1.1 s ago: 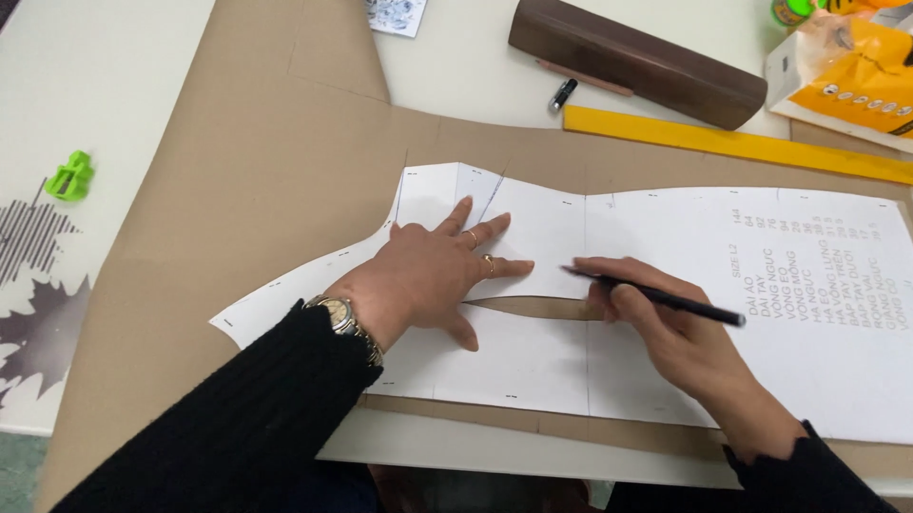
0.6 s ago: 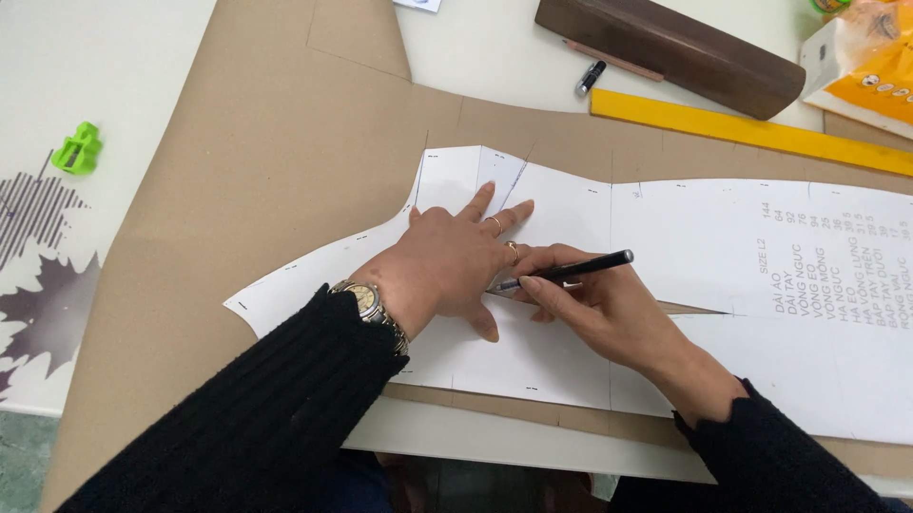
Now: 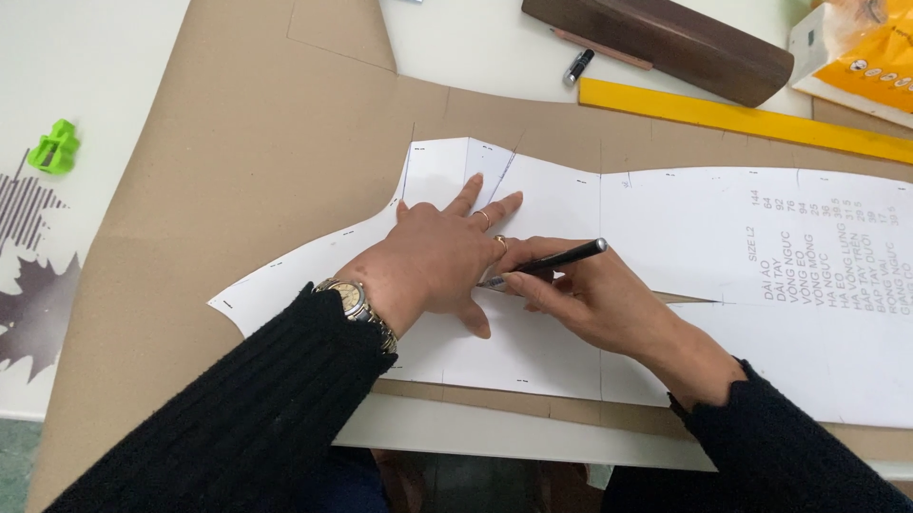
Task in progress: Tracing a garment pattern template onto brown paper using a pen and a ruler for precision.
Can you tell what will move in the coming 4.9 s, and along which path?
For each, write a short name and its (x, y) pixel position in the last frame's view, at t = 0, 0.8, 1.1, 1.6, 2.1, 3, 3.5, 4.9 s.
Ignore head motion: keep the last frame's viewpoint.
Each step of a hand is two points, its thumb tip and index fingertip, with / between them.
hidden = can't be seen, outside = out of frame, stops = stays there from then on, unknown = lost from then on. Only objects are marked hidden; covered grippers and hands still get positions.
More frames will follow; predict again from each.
black pen: (542, 265) (677, 267) (726, 268) (789, 266) (778, 260) (542, 274) (579, 266) (805, 287)
left hand: (475, 335)/(525, 251) (481, 331)/(544, 243) (479, 330)/(544, 240) (480, 328)/(544, 239) (484, 331)/(545, 239) (486, 335)/(543, 232) (487, 336)/(546, 236) (473, 328)/(600, 258)
right hand: (494, 281)/(489, 279) (637, 280)/(627, 291) (686, 279)/(674, 292) (748, 275)/(737, 290) (718, 266)/(713, 277) (512, 288)/(497, 280) (548, 278)/(537, 278) (762, 299)/(746, 298)

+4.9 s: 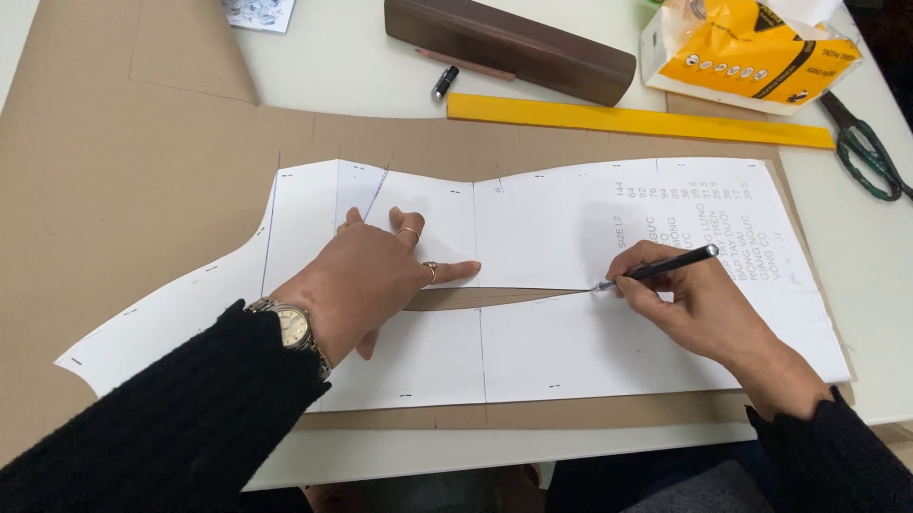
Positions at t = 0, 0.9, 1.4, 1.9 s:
black pen: (653, 268) (604, 294) (565, 301) (565, 302)
left hand: (352, 350)/(475, 264) (354, 345)/(470, 272) (303, 354)/(299, 251) (100, 306)/(26, 295)
right hand: (620, 283)/(610, 284) (578, 295)/(557, 262) (525, 321)/(527, 279) (528, 324)/(530, 286)

